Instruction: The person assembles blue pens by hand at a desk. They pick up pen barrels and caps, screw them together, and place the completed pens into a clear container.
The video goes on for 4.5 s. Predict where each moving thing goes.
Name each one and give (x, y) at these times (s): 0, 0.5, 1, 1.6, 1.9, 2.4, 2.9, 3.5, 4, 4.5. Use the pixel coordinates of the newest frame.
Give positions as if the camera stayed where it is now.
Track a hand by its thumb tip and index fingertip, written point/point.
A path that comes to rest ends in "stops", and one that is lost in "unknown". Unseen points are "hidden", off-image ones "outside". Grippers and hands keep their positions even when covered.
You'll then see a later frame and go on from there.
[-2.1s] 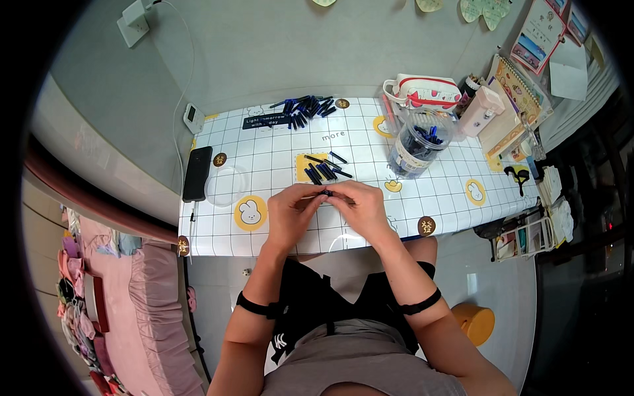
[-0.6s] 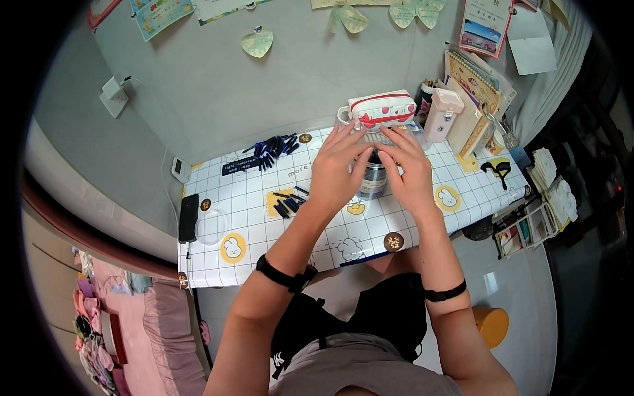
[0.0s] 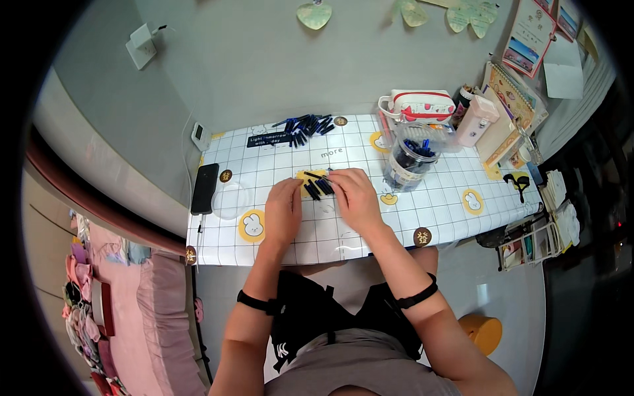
bunch of dark blue pen parts: (316, 189) (319, 193) (317, 197) (319, 196) (313, 193) (308, 192) (308, 195) (312, 192) (314, 192) (300, 180)
left hand: (297, 187)/(300, 178) (311, 201)/(317, 188) (318, 205)/(316, 192) (318, 203)/(314, 197) (310, 200)/(309, 193) (305, 198)/(305, 186) (310, 198)/(309, 190) (310, 198)/(310, 191) (312, 197)/(312, 191) (299, 186)/(298, 181)
right hand: (335, 183)/(332, 175) (325, 206)/(328, 193) (332, 198)/(334, 188) (329, 199)/(334, 194) (323, 208)/(324, 200) (320, 212)/(316, 200) (324, 204)/(327, 197) (356, 185)/(353, 179) (347, 163)/(343, 159) (327, 179)/(325, 172)

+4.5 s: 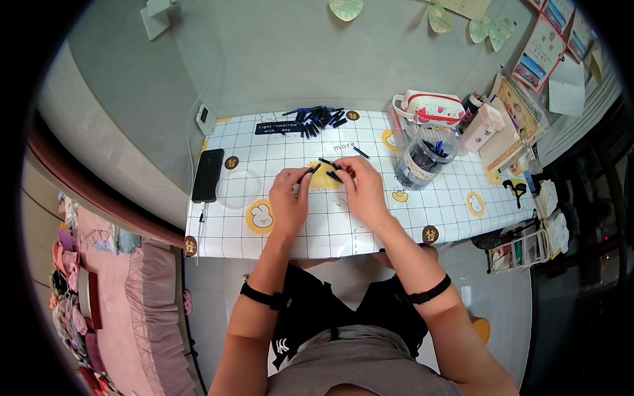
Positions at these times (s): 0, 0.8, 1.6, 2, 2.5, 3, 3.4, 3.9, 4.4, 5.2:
bunch of dark blue pen parts: (312, 171) (323, 180) (324, 183) (325, 185) (323, 185) (322, 186) (400, 168) (443, 141) hidden hidden
left hand: (310, 177)/(309, 172) (320, 188)/(316, 179) (320, 189)/(319, 178) (320, 190)/(320, 180) (319, 190)/(319, 180) (317, 190)/(317, 181) (393, 170)/(401, 158) (434, 141)/(440, 133) (418, 128)/(422, 117) (314, 180)/(325, 158)
right hand: (340, 172)/(338, 165) (328, 188)/(331, 180) (328, 188)/(328, 177) (328, 188)/(328, 178) (327, 190)/(327, 180) (325, 190)/(329, 181) (402, 173)/(406, 162) (449, 145)/(451, 137) (447, 145)/(446, 134) (352, 180)/(352, 172)

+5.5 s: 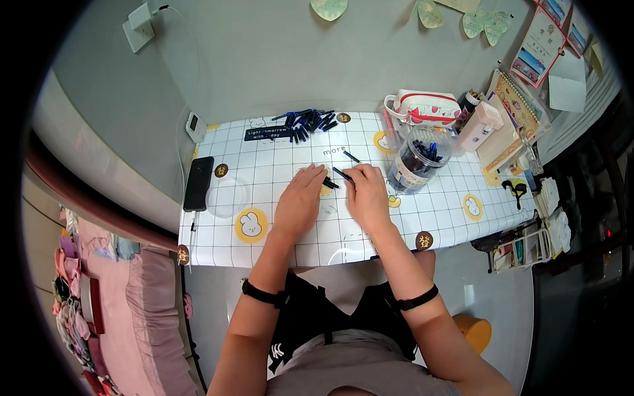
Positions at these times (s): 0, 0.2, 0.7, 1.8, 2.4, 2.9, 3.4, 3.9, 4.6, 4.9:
bunch of dark blue pen parts: (330, 183) (330, 189) (327, 188) (324, 193) (322, 192) (320, 191) (325, 194) (318, 190) (313, 194) (311, 199)
left hand: (316, 191)/(325, 172) (323, 193)/(329, 181) (323, 195)/(328, 174) (324, 204)/(325, 184) (318, 199)/(319, 184) (319, 195)/(316, 184) (319, 197)/(321, 186) (317, 195)/(318, 188) (308, 197)/(314, 185) (306, 202)/(312, 191)
right hand: (349, 184)/(347, 173) (347, 186)/(341, 176) (342, 189)/(336, 182) (336, 194)/(334, 186) (337, 192)/(332, 187) (333, 193)/(333, 187) (331, 202)/(329, 192) (341, 193)/(338, 187) (348, 202)/(341, 195) (348, 205)/(342, 199)

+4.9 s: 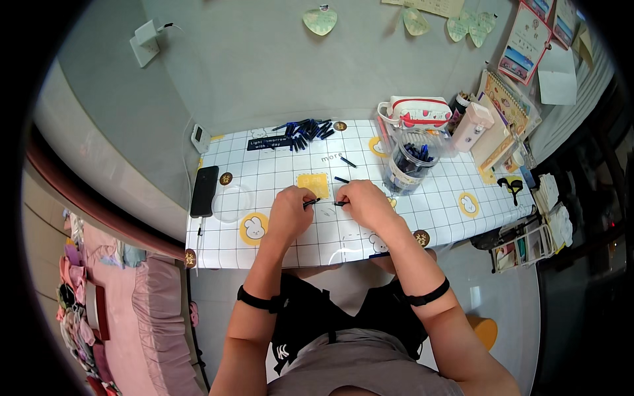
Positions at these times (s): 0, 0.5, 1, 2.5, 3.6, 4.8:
bunch of dark blue pen parts: (311, 202) (314, 184) (320, 191) (321, 194) (323, 195) (409, 163)
left hand: (307, 206)/(313, 196) (309, 191)/(310, 183) (315, 198)/(314, 189) (317, 200)/(316, 190) (318, 200)/(318, 192) (397, 165)/(402, 154)
right hand: (347, 208)/(341, 202) (331, 193)/(330, 185) (326, 196)/(327, 188) (325, 198)/(324, 187) (324, 200)/(324, 190) (412, 168)/(415, 158)

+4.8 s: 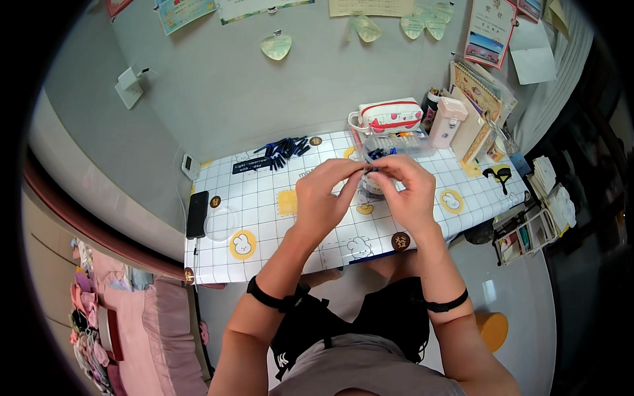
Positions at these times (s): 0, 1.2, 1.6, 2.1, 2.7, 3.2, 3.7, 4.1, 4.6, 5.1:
pile of dark blue pen parts: (284, 150) (284, 150) (284, 150) (286, 151) (290, 171) (297, 208) (296, 210) (297, 210) (297, 202) (297, 202)
left hand: (358, 173)/(361, 161) (280, 149)/(273, 136) (266, 172)/(252, 159) (285, 164)/(281, 151) (295, 188)/(295, 172) (297, 219)/(298, 190) (295, 225)/(293, 203) (297, 224)/(297, 205) (296, 219)/(297, 206) (297, 217)/(296, 205)
right hand: (374, 173)/(376, 163) (327, 185)/(328, 167) (310, 200)/(321, 172) (292, 182)/(303, 155) (298, 199)/(294, 173) (306, 222)/(298, 200) (312, 220)/(310, 203) (312, 217)/(311, 203) (317, 211)/(315, 202) (318, 208)/(312, 200)

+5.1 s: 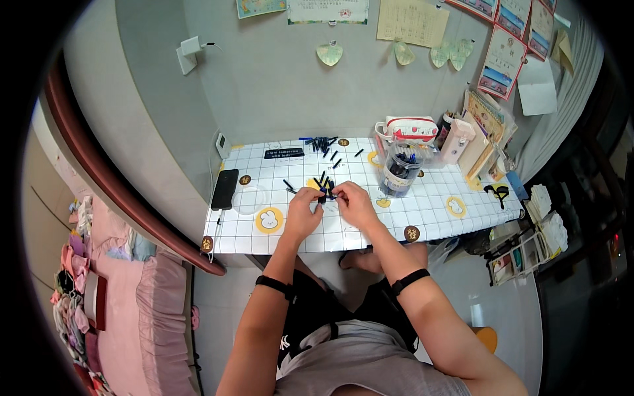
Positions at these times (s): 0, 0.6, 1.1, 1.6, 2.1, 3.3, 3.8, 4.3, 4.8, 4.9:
dark blue pen barrels: hidden hidden hidden hidden (326, 194) (342, 193) (344, 193) (345, 191) (348, 184) (344, 187)
dark blue pen barrels: hidden hidden hidden hidden (317, 194) (305, 194) (310, 195) (311, 195) (326, 192) (329, 190)
left hand: (319, 205)/(321, 193) (322, 205)/(321, 195) (316, 201)/(314, 197) (315, 198)/(314, 194) (318, 200)/(316, 194) (308, 198)/(306, 193) (313, 200)/(310, 194) (312, 200)/(309, 195) (327, 197)/(324, 191) (330, 197)/(327, 190)

